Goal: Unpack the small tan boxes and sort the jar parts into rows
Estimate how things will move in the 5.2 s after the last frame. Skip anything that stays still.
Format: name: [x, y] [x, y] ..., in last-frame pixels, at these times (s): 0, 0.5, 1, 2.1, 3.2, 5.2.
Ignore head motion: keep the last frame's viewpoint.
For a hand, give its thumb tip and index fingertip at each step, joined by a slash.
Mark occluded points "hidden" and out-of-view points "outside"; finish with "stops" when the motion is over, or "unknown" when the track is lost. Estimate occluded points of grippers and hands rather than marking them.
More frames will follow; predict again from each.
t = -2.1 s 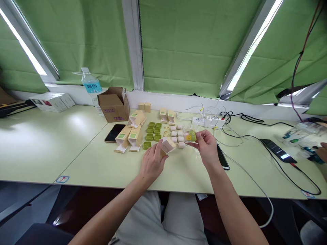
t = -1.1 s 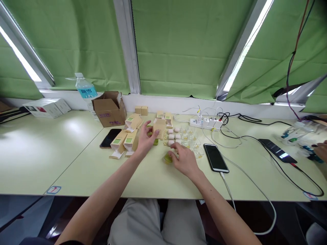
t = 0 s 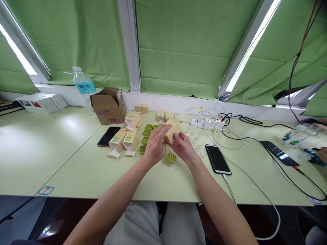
small tan box with green label: [173, 130] [174, 130] [173, 131] [174, 130] [173, 130] [156, 111]
left hand: [169, 141]/[170, 126] [168, 136]/[169, 127] [171, 138]/[169, 128] [171, 138]/[165, 129] [172, 137]/[165, 128] [153, 112]/[152, 114]
right hand: [175, 133]/[172, 129] [176, 133]/[174, 128] [175, 135]/[173, 129] [178, 132]/[176, 127] [177, 132]/[177, 128] [184, 128]/[186, 126]

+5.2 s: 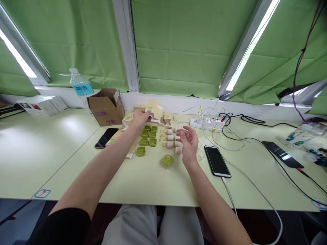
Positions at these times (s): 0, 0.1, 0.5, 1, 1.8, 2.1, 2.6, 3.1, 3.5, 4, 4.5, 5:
small tan box with green label: [154, 112] [148, 109] [149, 113] [150, 118] stops
green square jar lid: [168, 160] [168, 160] [168, 160] [168, 160] [166, 155] [167, 153] [210, 148] [202, 148] [159, 134] [161, 137] [156, 140] [158, 140]
clear square jar: [167, 166] [167, 166] [167, 166] [167, 166] [165, 163] [164, 163] [180, 157] [186, 150] [188, 157] stops
pale pink cylinder insert: hidden hidden hidden hidden hidden hidden [204, 148] [196, 148] [157, 137] [165, 138] stops
left hand: [151, 113]/[150, 115] [148, 110]/[147, 112] [153, 115]/[149, 113] [149, 133]/[150, 121] [165, 163]/[167, 153] [164, 166]/[164, 158] [182, 165]/[180, 153] [189, 158]/[187, 141] [162, 139]/[159, 129] [160, 146]/[163, 133] [158, 139]/[160, 137] [163, 145]/[163, 136]
right hand: [180, 130]/[184, 128] [181, 130]/[183, 129] [179, 131]/[181, 129] [178, 141]/[176, 142] [170, 155]/[168, 156] [171, 152]/[169, 154] [218, 144]/[217, 148] [206, 143]/[205, 148] [166, 130]/[165, 133] [161, 141]/[163, 136] stops

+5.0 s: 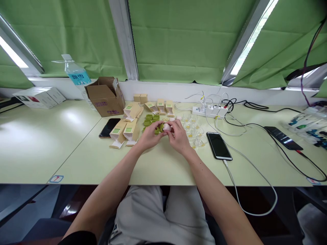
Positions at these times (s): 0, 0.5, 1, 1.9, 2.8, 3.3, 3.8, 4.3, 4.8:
green square jar lid: [160, 127] [159, 122] [161, 124] [164, 129] [146, 123] [150, 126] [155, 138] stops
pale pink cylinder insert: [167, 127] [180, 135] [173, 140] hidden hidden [173, 139] stops
left hand: [166, 132]/[165, 124] [162, 127]/[157, 118] [164, 129]/[159, 119] [165, 133]/[166, 123] [151, 126]/[149, 118] [154, 130]/[153, 122] [155, 141]/[155, 135] [135, 123]/[135, 126] [141, 147]/[144, 148]
right hand: [165, 130]/[164, 124] [180, 136]/[178, 132] [175, 139]/[173, 131] [168, 126]/[164, 129] [164, 129]/[163, 129] [172, 156]/[171, 158] [170, 162]/[168, 163] stops

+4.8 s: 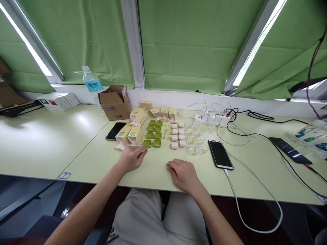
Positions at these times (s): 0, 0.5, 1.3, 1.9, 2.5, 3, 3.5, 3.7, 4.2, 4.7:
small tan box with green label: [149, 105] [149, 105] [150, 105] [158, 95] [166, 161] [168, 157] [162, 164] [163, 163] [165, 159] [167, 160]
left hand: [144, 151]/[146, 152] [142, 114]/[143, 109] [153, 107]/[149, 101] [157, 99]/[157, 90] [154, 158]/[174, 154] [164, 164]/[163, 149] [165, 170]/[163, 157] [161, 170]/[163, 161] [166, 167]/[161, 155] [167, 166]/[162, 149]
right hand: [170, 168]/[168, 168] [170, 168]/[169, 169] [170, 169]/[168, 169] [171, 170]/[169, 170] [183, 157]/[178, 155] [177, 163]/[174, 149] [167, 162]/[162, 148] [166, 168]/[158, 147] [176, 146]/[170, 136] [177, 155]/[168, 152]

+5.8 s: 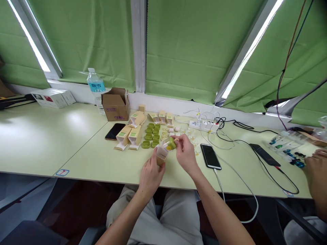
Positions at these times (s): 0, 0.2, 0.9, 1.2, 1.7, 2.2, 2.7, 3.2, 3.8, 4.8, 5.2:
small tan box with green label: [161, 155] [158, 154] [160, 131] [170, 125] [172, 128] [171, 128] [172, 128] [171, 128] [170, 131] [170, 131] [171, 134]
green square jar lid with pink insert: [171, 144] [182, 142] [170, 155] stops
clear square jar: [167, 147] [176, 145] [169, 161] stops
left hand: [161, 163]/[155, 147] [159, 162]/[153, 147] [161, 140]/[150, 127] [169, 133]/[164, 122] [163, 137]/[169, 127] [168, 137]/[167, 126] [168, 135]/[166, 126] [168, 135]/[166, 127] [169, 138]/[166, 128] [171, 139]/[165, 128] [168, 134]/[165, 134]
right hand: [176, 140]/[174, 141] [184, 139]/[184, 141] [174, 140]/[174, 136] [170, 128]/[172, 124] [175, 130]/[172, 127] [174, 131]/[171, 128] [172, 132]/[171, 128] [172, 133]/[171, 129] [172, 131]/[173, 129] [174, 130]/[171, 131] [170, 133]/[173, 132]

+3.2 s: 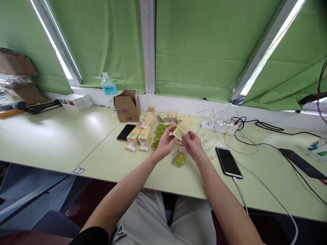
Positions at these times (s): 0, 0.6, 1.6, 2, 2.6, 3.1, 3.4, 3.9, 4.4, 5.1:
small tan box with green label: [182, 129] [181, 132] [181, 132] [182, 135] [137, 132] [139, 131] stops
green square jar lid with pink insert: [180, 159] [180, 159] [180, 159] [180, 159] [180, 159] [180, 159] [180, 159] [181, 159] [196, 147] [237, 165]
clear square jar: [179, 165] [179, 165] [179, 165] [179, 165] [179, 165] [179, 165] [179, 165] [179, 166] [180, 160] [213, 162]
left hand: [179, 137]/[176, 128] [179, 140]/[176, 129] [182, 141]/[175, 129] [178, 135]/[176, 136] [130, 126]/[128, 130] [133, 126]/[132, 131] [131, 122]/[132, 123] [179, 166]/[182, 159] [180, 166]/[182, 154] [215, 171]/[214, 159]
right hand: [183, 134]/[182, 130] [184, 132]/[184, 130] [185, 132]/[181, 132] [181, 134]/[184, 133] [185, 130]/[183, 132] [185, 131]/[183, 133] [188, 130]/[186, 132] [183, 158]/[180, 156] [201, 144]/[199, 148] [248, 165]/[245, 168]

